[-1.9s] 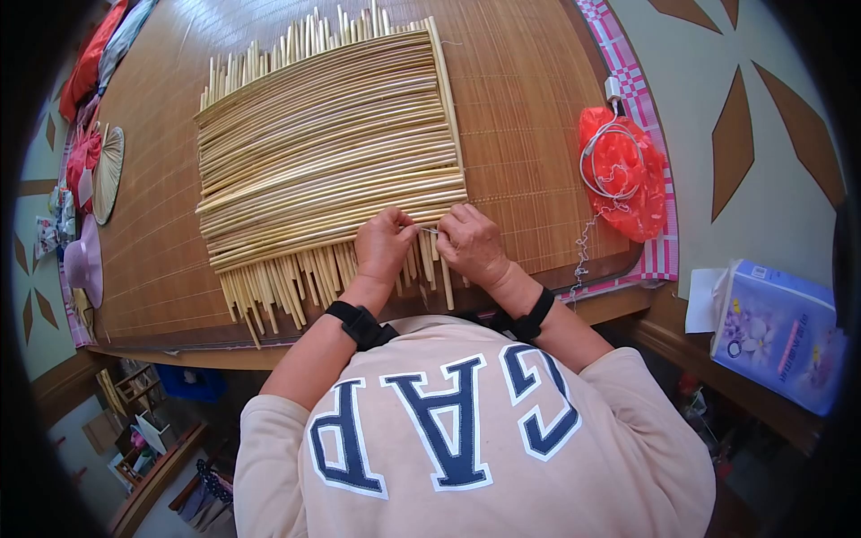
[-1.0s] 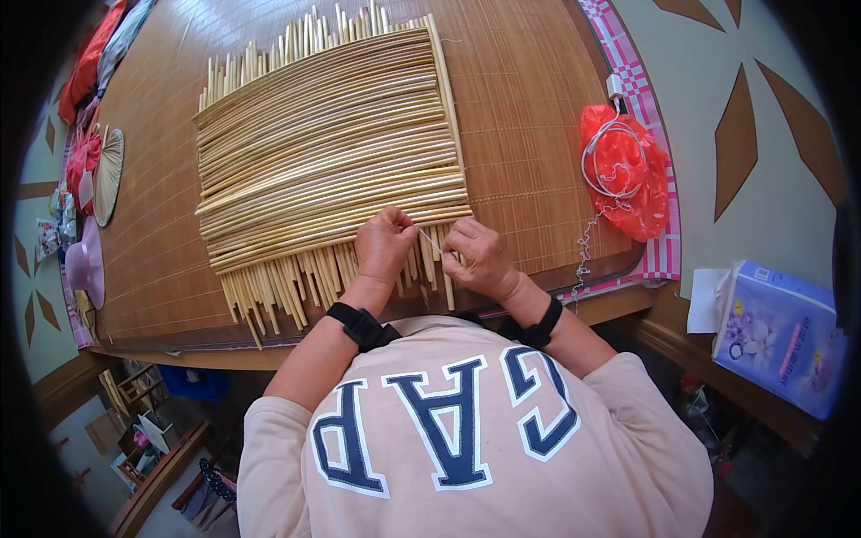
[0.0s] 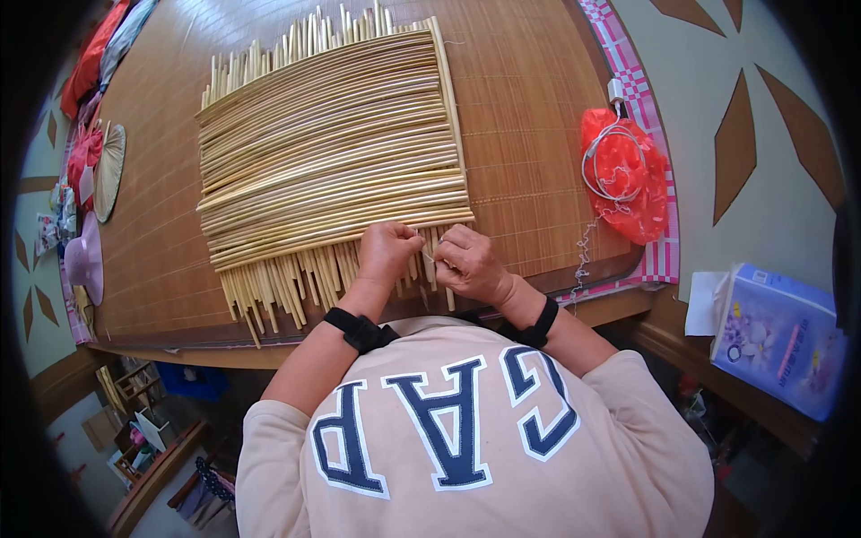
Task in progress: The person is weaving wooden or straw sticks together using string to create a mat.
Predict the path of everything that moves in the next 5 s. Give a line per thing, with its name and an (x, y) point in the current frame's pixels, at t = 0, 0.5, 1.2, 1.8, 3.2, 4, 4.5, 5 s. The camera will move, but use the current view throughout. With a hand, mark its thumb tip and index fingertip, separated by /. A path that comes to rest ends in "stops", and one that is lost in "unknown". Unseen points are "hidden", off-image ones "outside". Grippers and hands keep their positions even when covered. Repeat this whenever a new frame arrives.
thin white string: (429, 254) (413, 236) (405, 231) (415, 229) (413, 234) (404, 230) (412, 233) (413, 237)
left hand: (424, 233)/(419, 239) (419, 233)/(415, 239) (406, 229)/(396, 223) (411, 231)/(404, 231) (411, 233)/(411, 239) (403, 231)/(395, 225) (408, 233)/(405, 235) (413, 235)/(414, 237)
right hand: (441, 257)/(442, 255) (418, 226)/(422, 224) (413, 229)/(418, 224) (427, 230)/(428, 224) (419, 232)/(424, 234) (409, 229)/(412, 229) (418, 229)/(420, 226) (414, 236)/(420, 234)

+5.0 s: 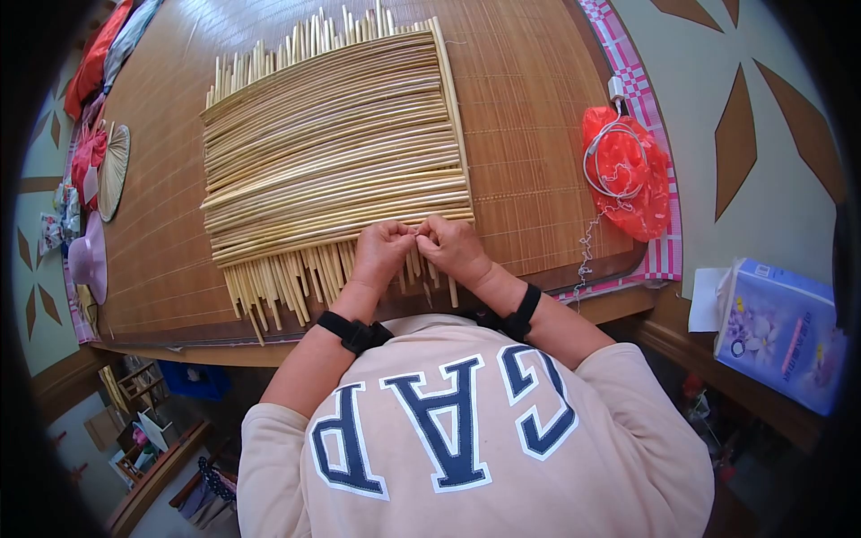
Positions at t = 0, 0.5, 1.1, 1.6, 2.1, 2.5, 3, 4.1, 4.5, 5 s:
right hand: (416, 233)/(423, 231) (428, 231)/(432, 228) (430, 231)/(432, 230) (439, 227)/(440, 228) (441, 234)/(444, 235) (442, 237)/(445, 240) (438, 239)/(441, 241) (424, 244)/(434, 241) stops

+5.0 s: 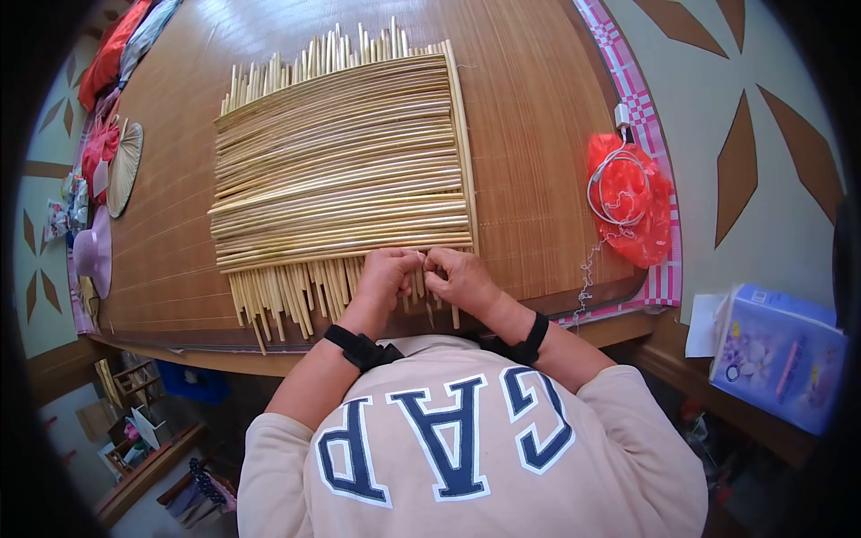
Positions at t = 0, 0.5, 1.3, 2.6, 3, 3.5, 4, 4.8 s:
thin white string: (422, 260) (426, 264) (410, 248) (416, 242) (412, 250) stops
left hand: (423, 254)/(424, 259) (421, 254)/(419, 261) (405, 248)/(402, 244) stops
right hand: (429, 267)/(434, 264) (435, 261)/(435, 257) (419, 242)/(415, 237) (421, 232)/(421, 222) (417, 250)/(420, 247) (415, 252)/(421, 248) stops

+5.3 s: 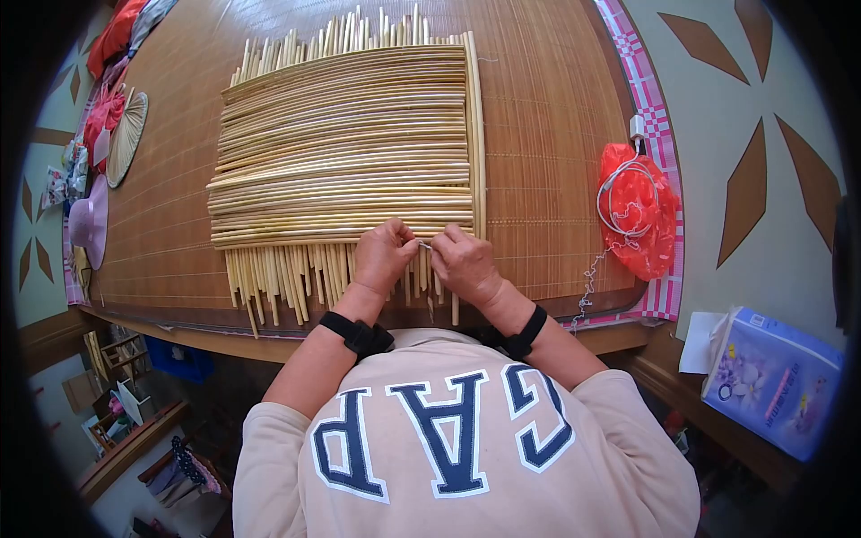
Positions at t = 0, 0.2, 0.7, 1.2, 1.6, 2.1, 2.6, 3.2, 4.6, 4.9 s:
left hand: (414, 237)/(405, 235) (414, 237)/(404, 235) (413, 237)/(404, 236) (410, 241)/(406, 240) (422, 248)/(421, 253) (421, 246)/(422, 250) (395, 237)/(395, 230) (396, 256)/(402, 238) (258, 267)/(245, 242) (291, 209)/(292, 183)
right hand: (434, 246)/(440, 247) (436, 246)/(440, 247) (433, 250)/(438, 250) (434, 249)/(439, 248) (433, 258)/(437, 259) (430, 264)/(433, 263) (437, 257)/(445, 252) (441, 238)/(445, 231) (396, 240)/(413, 189) (389, 234)/(401, 189)

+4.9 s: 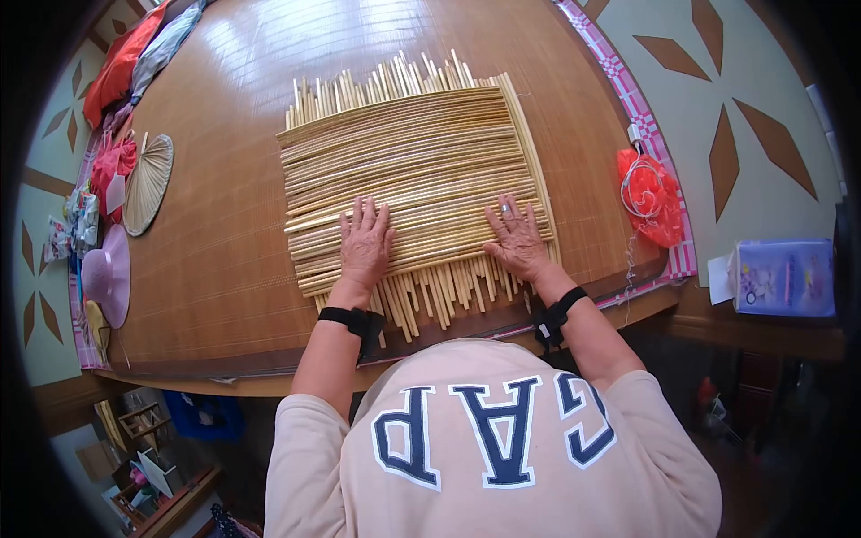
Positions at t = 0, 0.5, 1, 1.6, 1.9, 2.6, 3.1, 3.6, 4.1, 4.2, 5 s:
left hand: (392, 230)/(390, 206) (403, 240)/(392, 206) (401, 211)/(383, 171) (321, 237)/(295, 196) (185, 330)/(212, 256) (412, 131)/(388, 107) stops
right hand: (483, 243)/(488, 205) (450, 238)/(455, 195) (453, 191)/(465, 152) (618, 169)/(608, 143) unknown

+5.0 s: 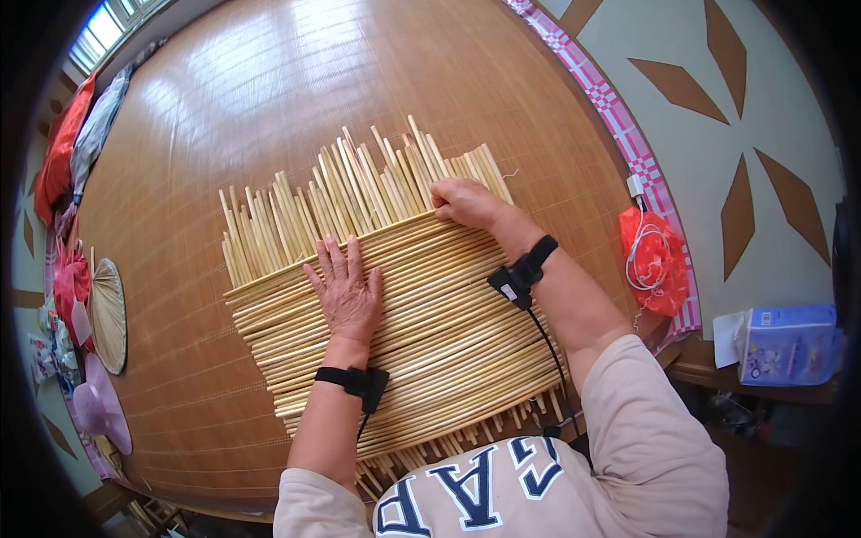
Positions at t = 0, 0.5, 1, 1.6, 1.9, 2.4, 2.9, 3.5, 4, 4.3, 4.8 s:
left hand: (375, 265)/(349, 234) (444, 253)/(421, 214) (444, 253)/(417, 213) (443, 253)/(421, 213) (442, 254)/(430, 217) (441, 260)/(443, 228) (445, 255)/(445, 229) (430, 218)/(429, 214) (431, 227)/(431, 223) (434, 224)/(432, 220) (435, 236)/(436, 218)
right hand: (438, 210)/(440, 204) (439, 209)/(438, 201) (430, 203)/(431, 203) (433, 202)/(432, 198) (431, 200)/(428, 195) (429, 195)/(426, 192) stops

